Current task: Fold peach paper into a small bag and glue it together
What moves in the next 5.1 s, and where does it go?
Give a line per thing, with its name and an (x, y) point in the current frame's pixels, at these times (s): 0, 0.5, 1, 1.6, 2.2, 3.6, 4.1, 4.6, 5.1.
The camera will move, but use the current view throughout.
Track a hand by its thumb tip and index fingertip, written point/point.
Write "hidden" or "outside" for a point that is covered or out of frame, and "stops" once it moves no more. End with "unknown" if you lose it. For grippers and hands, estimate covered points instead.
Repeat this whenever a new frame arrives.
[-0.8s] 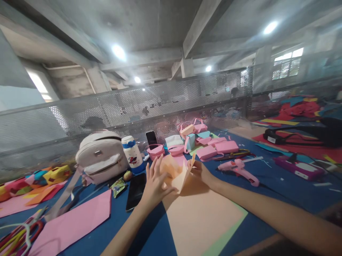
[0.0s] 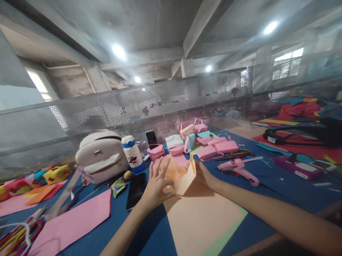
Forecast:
folded peach paper: (181, 175) (182, 175) (181, 177) (173, 169) (175, 168) (176, 168) (168, 169) stops
left hand: (176, 193)/(173, 190) (176, 192)/(174, 194) (179, 190)/(176, 189) (170, 184)/(177, 183) (171, 188)/(182, 169) (177, 182)/(173, 160) (174, 176)/(163, 158) (173, 179)/(166, 161) (176, 182)/(179, 169)

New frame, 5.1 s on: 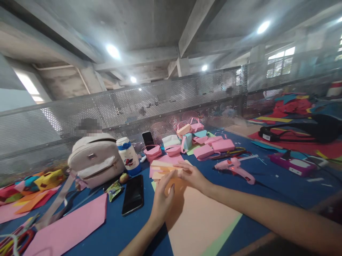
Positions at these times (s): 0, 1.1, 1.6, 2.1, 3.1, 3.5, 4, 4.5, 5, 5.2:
folded peach paper: (166, 171) (167, 173) (166, 173) (166, 176) (171, 179) (167, 178) (173, 167) (171, 171) stops
right hand: (177, 175)/(173, 166) (177, 174)/(174, 168) (177, 174)/(174, 168) (176, 176)/(172, 170) (174, 178)/(172, 174) (172, 182)/(177, 181) (174, 178)/(177, 182) (176, 181)/(177, 182) (176, 182)/(174, 173) (176, 181)/(173, 173)

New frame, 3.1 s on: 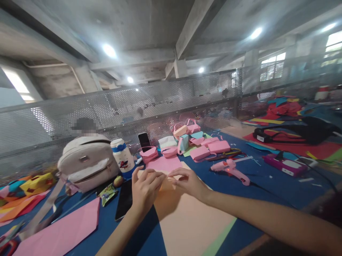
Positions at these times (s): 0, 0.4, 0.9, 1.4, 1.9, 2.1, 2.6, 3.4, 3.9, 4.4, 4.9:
folded peach paper: (167, 182) (162, 182) (169, 170) (166, 174) (166, 174) (166, 174) (171, 172) (170, 175) (172, 174) (171, 172) (173, 170)
left hand: (161, 175)/(169, 174) (162, 177)/(170, 176) (168, 179)/(166, 184) (164, 179)/(171, 172) (166, 183)/(174, 170) (166, 183)/(174, 171) (166, 182)/(175, 174) (166, 184)/(169, 173) (165, 184)/(171, 174) (168, 183)/(174, 173) (170, 184)/(175, 176)
right hand: (170, 181)/(168, 177) (168, 185)/(173, 184) (170, 181)/(173, 185) (171, 184)/(173, 185) (172, 185)/(170, 176) (172, 184)/(168, 176) (173, 183)/(174, 184) (172, 179)/(173, 178) (173, 178)/(174, 179) (172, 180)/(173, 181) (172, 181)/(174, 183)

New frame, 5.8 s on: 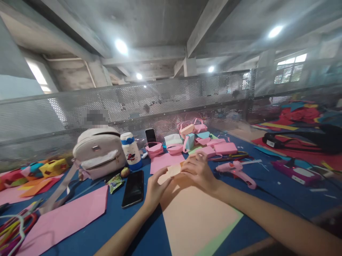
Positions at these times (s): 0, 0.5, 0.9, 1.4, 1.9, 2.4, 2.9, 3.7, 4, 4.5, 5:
left hand: (172, 176)/(170, 169) (176, 178)/(173, 171) (176, 179)/(173, 172) (175, 177)/(171, 171) (173, 177)/(171, 172) (174, 178)/(171, 170) (174, 179)/(170, 170) (172, 177)/(173, 168) (174, 178)/(179, 175) (173, 177)/(178, 175) (174, 182)/(174, 167)
right hand: (181, 170)/(182, 172) (177, 177)/(178, 178) (177, 178)/(177, 179) (178, 176)/(178, 176) (180, 172)/(180, 173) (181, 171)/(181, 172) (180, 169)/(182, 171) (178, 173)/(180, 174) (178, 175)/(179, 176) (178, 174)/(180, 176) (181, 167)/(182, 170)

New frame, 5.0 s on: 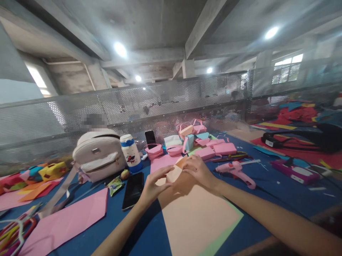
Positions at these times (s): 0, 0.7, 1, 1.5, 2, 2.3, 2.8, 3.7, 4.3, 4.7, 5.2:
folded peach paper: (177, 173) (178, 178) (178, 178) (178, 178) (181, 181) (181, 182) (181, 182) (181, 182) (180, 181) (176, 176) (175, 175)
left hand: (174, 184)/(173, 168) (174, 179)/(176, 166) (173, 178)/(176, 166) (170, 173)/(168, 162) (166, 175)/(170, 165) (165, 174)/(170, 166) (164, 173)/(170, 168) (167, 175)/(170, 169) (170, 175)/(168, 167) (169, 176)/(170, 168) (169, 176)/(165, 164)

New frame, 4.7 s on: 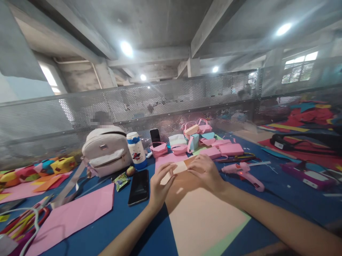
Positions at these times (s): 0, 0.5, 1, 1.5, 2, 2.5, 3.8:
folded peach paper: (182, 174) (182, 173) (181, 174) (182, 173) (184, 169) (179, 161) (178, 163)
pink hot glue gun: (243, 171) (243, 171) (243, 171) (243, 171) (243, 171) (221, 160) (200, 161)
left hand: (175, 174)/(176, 166) (175, 174)/(171, 162) (175, 174)/(171, 163) (175, 176)/(174, 168) (174, 172)/(172, 166) (172, 166)/(172, 160) (174, 172)/(171, 164)
right hand: (186, 168)/(187, 171) (186, 170)/(189, 172) (186, 171)/(187, 173) (195, 182)/(189, 180) (257, 190)/(257, 181) (218, 174)/(214, 176) (201, 169)/(201, 181)

